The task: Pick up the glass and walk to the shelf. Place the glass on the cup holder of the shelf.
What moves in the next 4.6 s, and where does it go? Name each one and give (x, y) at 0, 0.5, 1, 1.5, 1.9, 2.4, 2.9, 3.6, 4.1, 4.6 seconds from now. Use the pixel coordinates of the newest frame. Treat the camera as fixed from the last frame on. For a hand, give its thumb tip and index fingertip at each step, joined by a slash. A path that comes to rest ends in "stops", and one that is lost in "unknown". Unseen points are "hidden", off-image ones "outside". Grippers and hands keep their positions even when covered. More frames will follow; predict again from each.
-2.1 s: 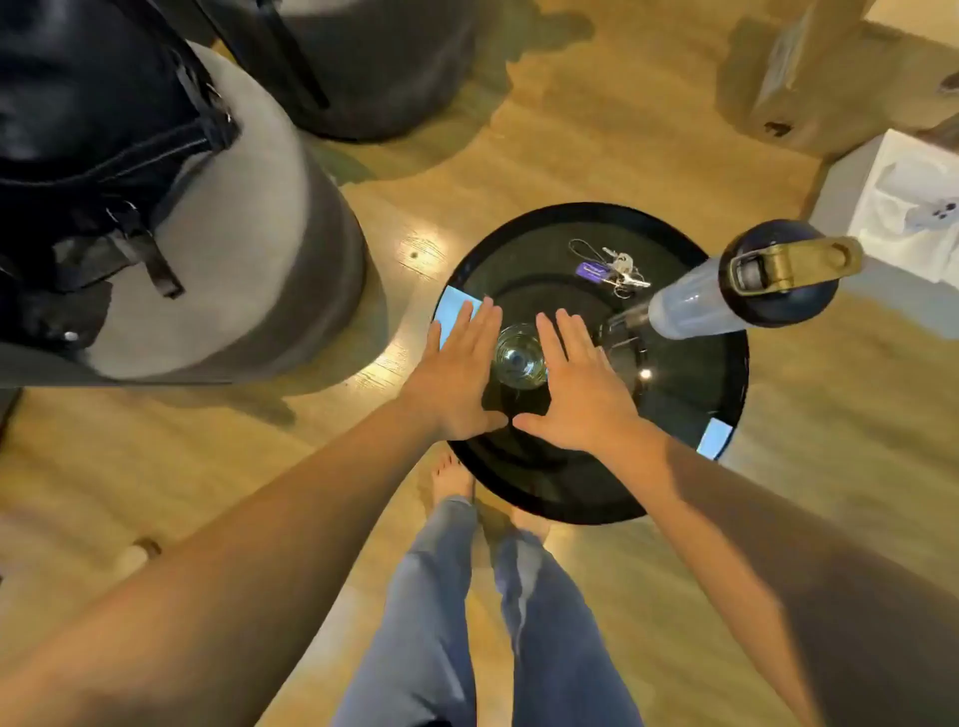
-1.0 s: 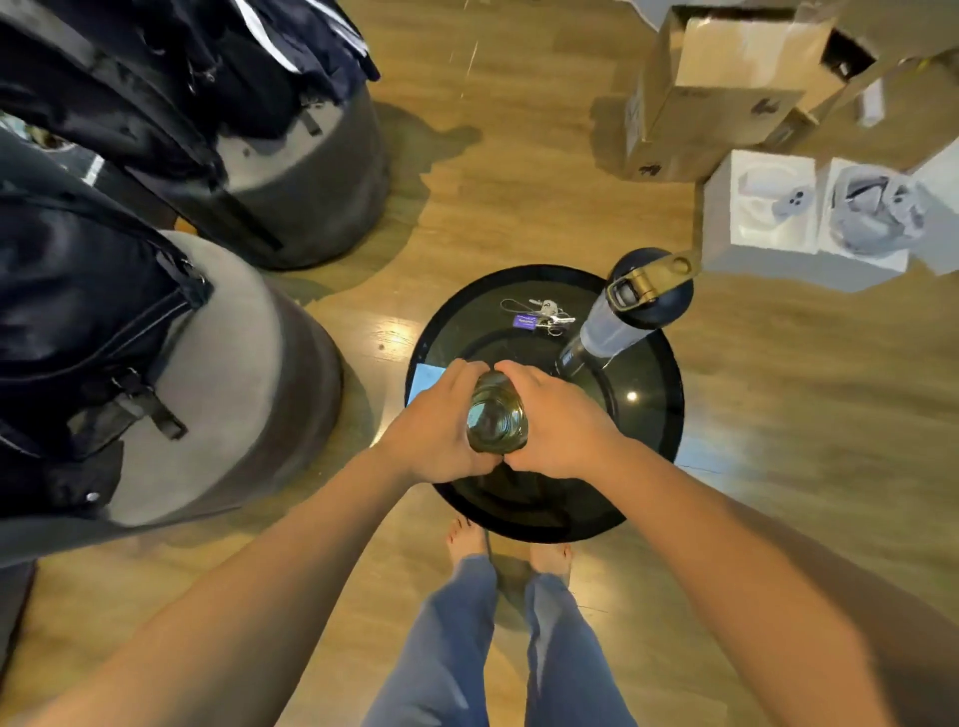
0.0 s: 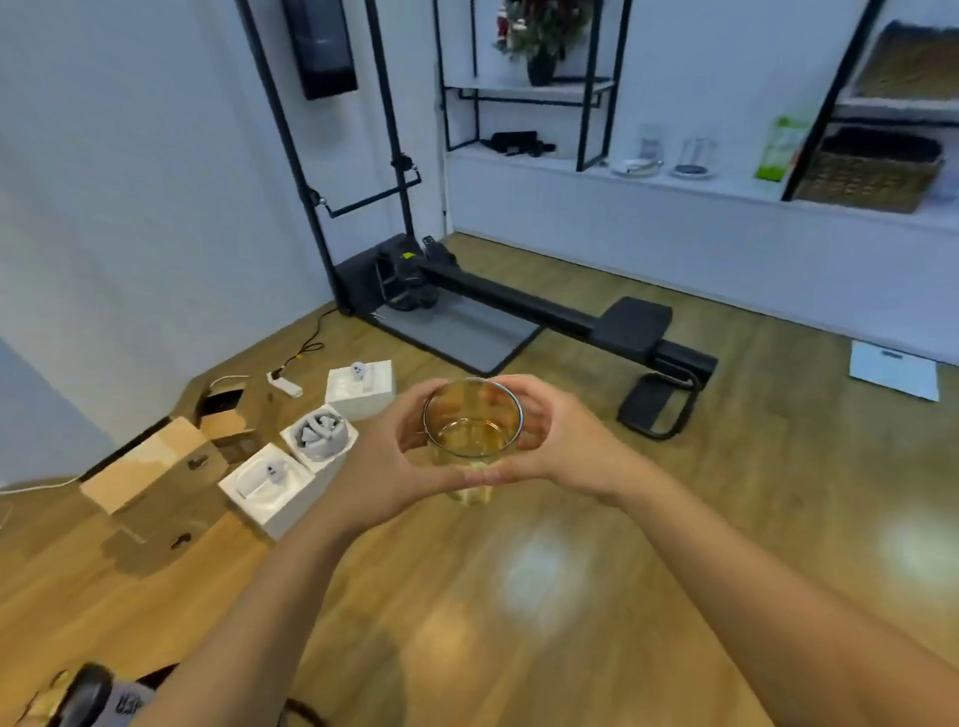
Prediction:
pale tinted drinking glass: (472, 435) (767, 276) (892, 181) (912, 123) (888, 105) (812, 96) (749, 99) (713, 106) (701, 128) (697, 140)
left hand: (488, 482)/(464, 383) (772, 301)/(760, 252) (892, 199)/(894, 163) (911, 132)/(890, 115) (881, 118)/(869, 105) (811, 93)/(789, 97) (741, 93)/(735, 108) (712, 114)/(709, 111) (697, 135)/(701, 131) (693, 145)/(696, 146)
right hand: (478, 482)/(482, 387) (759, 301)/(775, 254) (880, 206)/(896, 180) (905, 139)/(911, 114) (885, 116)/(895, 105) (811, 97)/(810, 88) (751, 105)/(754, 97) (707, 117)/(705, 111) (698, 139)/(698, 133) (693, 148)/(697, 143)

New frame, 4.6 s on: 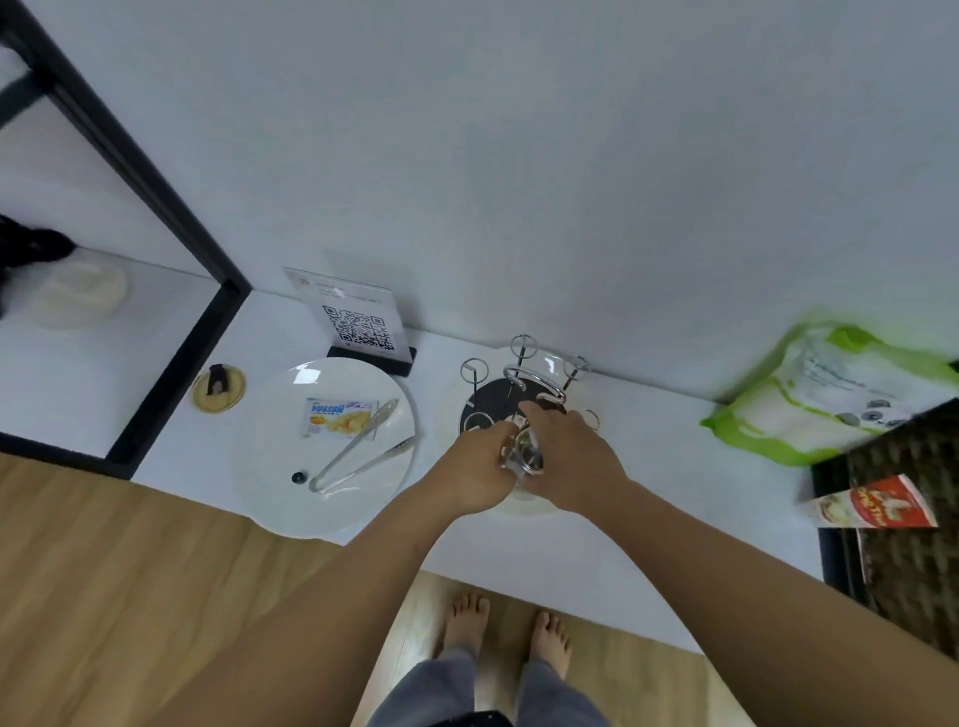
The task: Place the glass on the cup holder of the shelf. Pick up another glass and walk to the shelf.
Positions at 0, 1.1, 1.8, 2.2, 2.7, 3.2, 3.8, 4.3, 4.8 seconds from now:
pale tinted drinking glass: (523, 454) (551, 471) stops
left hand: (506, 465)/(520, 440) outside unknown
right hand: (511, 466)/(522, 402) outside unknown

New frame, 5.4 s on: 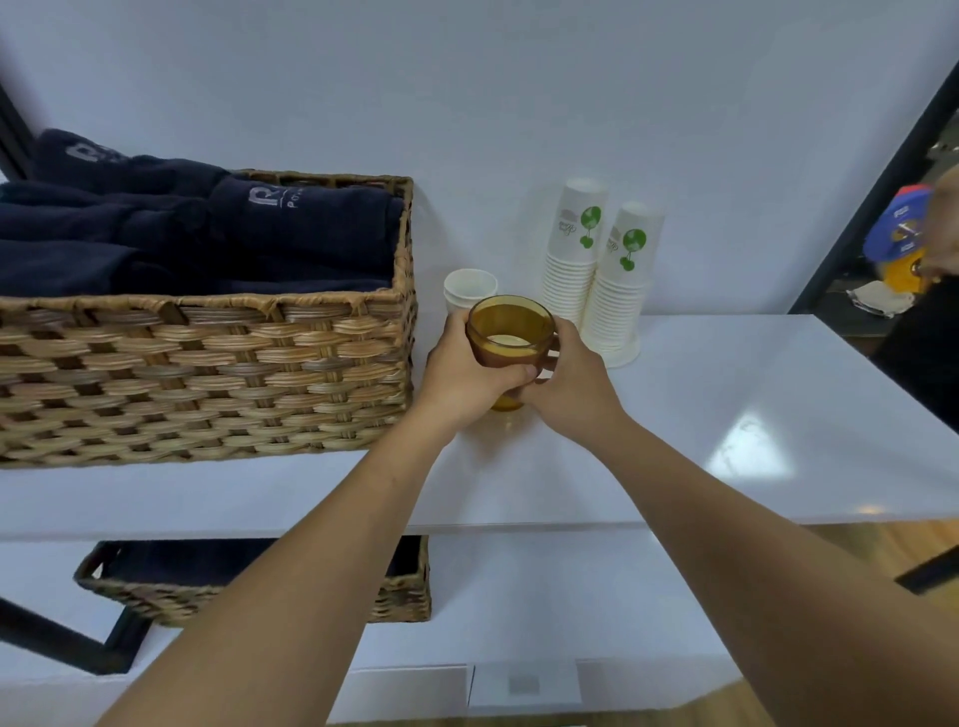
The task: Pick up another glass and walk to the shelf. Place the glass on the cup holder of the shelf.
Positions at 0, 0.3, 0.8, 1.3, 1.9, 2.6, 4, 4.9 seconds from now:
amber glass mug with brown band: (509, 345) (519, 376) (433, 558) outside hidden hidden outside outside
left hand: (538, 375)/(492, 317) (563, 417)/(497, 341) (516, 628)/(395, 541) outside unknown
right hand: (504, 386)/(528, 322) (512, 425)/(541, 344) (431, 665)/(457, 488) outside unknown

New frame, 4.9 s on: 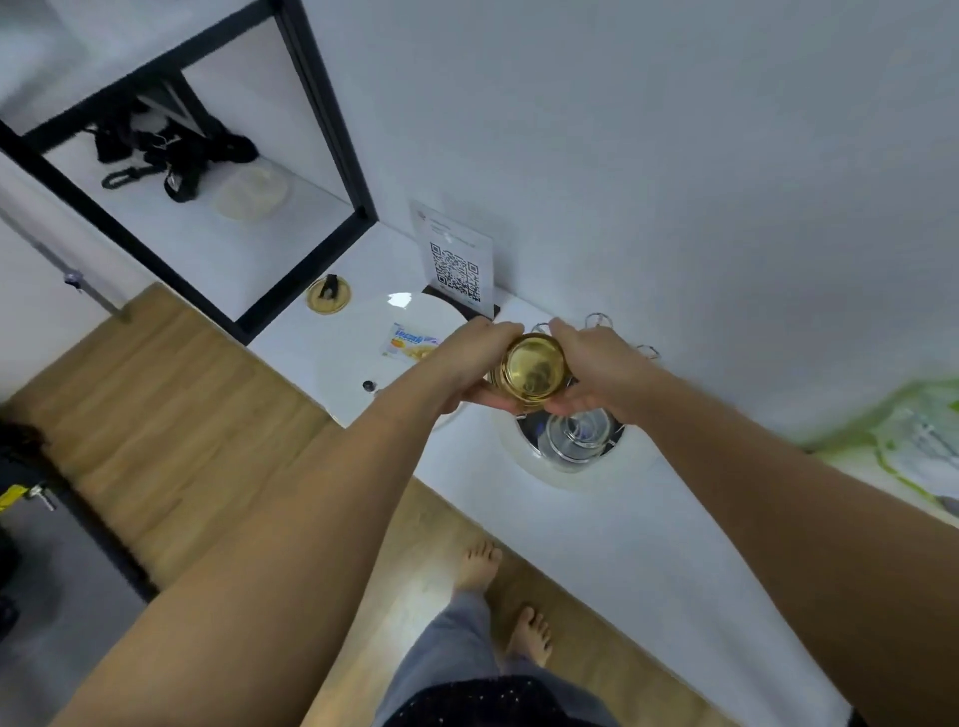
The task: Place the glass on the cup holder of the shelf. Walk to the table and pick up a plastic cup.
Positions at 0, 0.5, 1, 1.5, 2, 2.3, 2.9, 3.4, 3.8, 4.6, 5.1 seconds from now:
amber glass mug with brown band: (532, 369) (523, 364) (526, 383) (535, 394) (540, 395) (537, 397) hidden hidden hidden hidden hidden
left hand: (527, 337)/(527, 350) (535, 331)/(532, 355) (532, 358)/(534, 376) (550, 361)/(544, 388) (548, 345)/(533, 383) (557, 331)/(515, 356) outside/(929, 572) unknown
right hand: (549, 327)/(545, 357) (527, 314)/(534, 362) (539, 351)/(539, 382) (542, 338)/(557, 385) (556, 376)/(578, 370) (582, 342)/(584, 374) outside unknown

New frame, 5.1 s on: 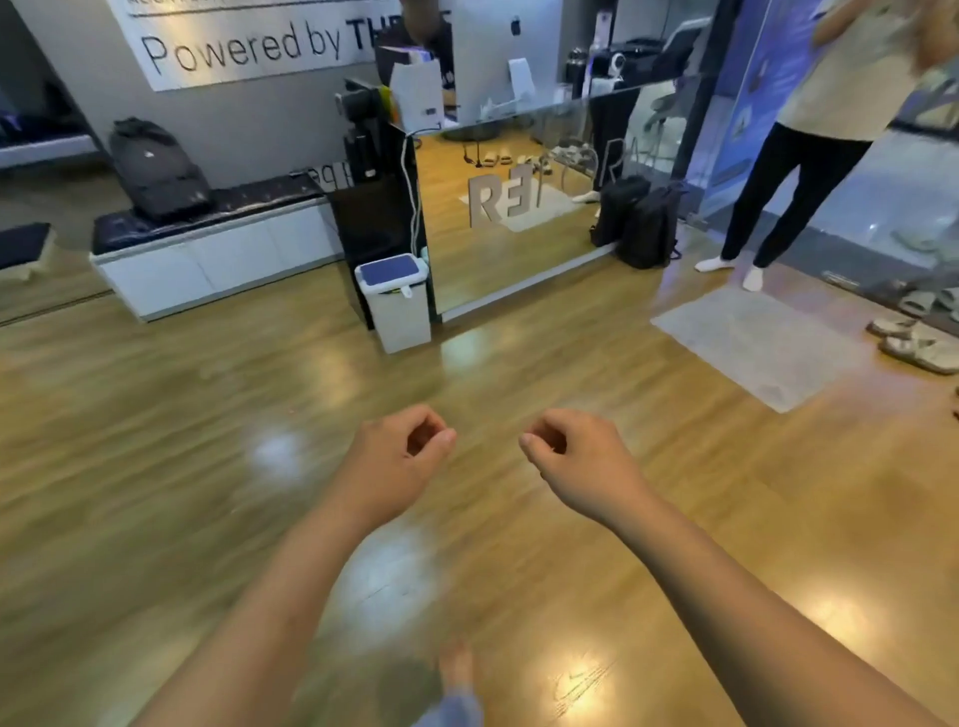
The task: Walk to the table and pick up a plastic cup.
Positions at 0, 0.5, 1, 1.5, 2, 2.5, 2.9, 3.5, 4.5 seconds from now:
clear plastic cup: hidden hidden (561, 93) (561, 93) (561, 93) (561, 93) (561, 93) (563, 95) (575, 60)
left hand: (452, 434)/(446, 452) (578, 243)/(574, 239) (609, 163)/(596, 154) (597, 123)/(590, 120) (592, 84)/(589, 87) (583, 74)/(577, 71) (578, 83)/(570, 81) (562, 98)/(554, 91) (585, 64)/(567, 59)
right hand: (523, 435)/(531, 456) (627, 248)/(628, 246) (635, 164)/(636, 157) (623, 114)/(630, 109) (612, 84)/(615, 86) (594, 73)/(592, 68) (583, 80)/(582, 73) (566, 101)/(564, 92) (585, 68)/(573, 59)

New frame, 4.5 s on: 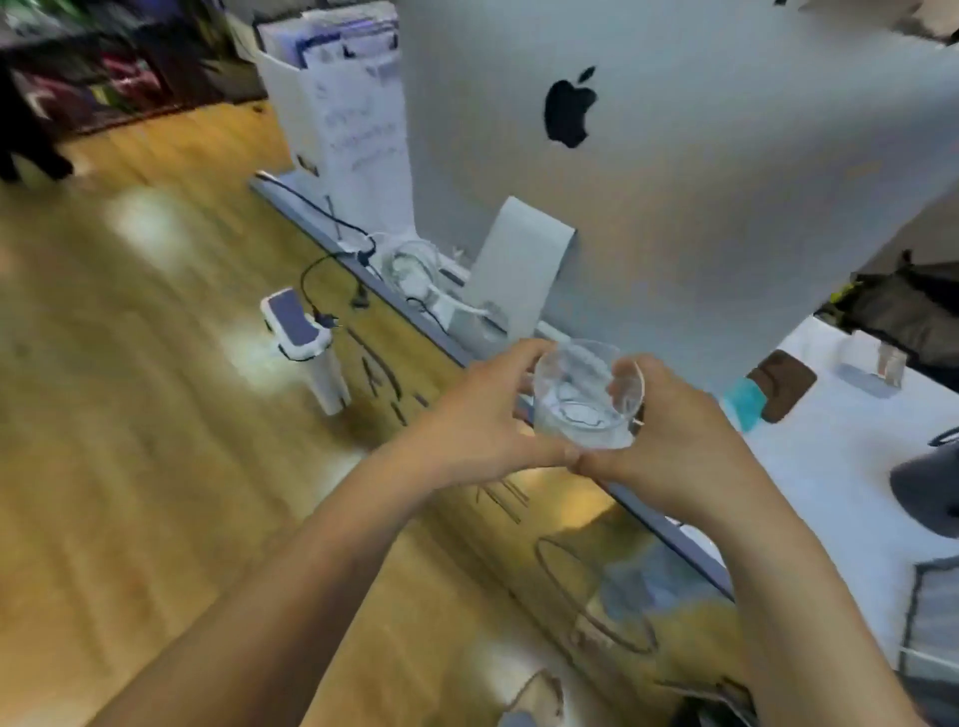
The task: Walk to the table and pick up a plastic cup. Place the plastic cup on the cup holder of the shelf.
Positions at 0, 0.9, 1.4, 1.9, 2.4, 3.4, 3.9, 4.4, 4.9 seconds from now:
clear plastic cup: (586, 396) outside outside outside outside outside hidden outside outside
left hand: (585, 449)/(574, 359) outside outside outside outside unknown
right hand: (557, 457)/(595, 386) outside outside outside outside unknown

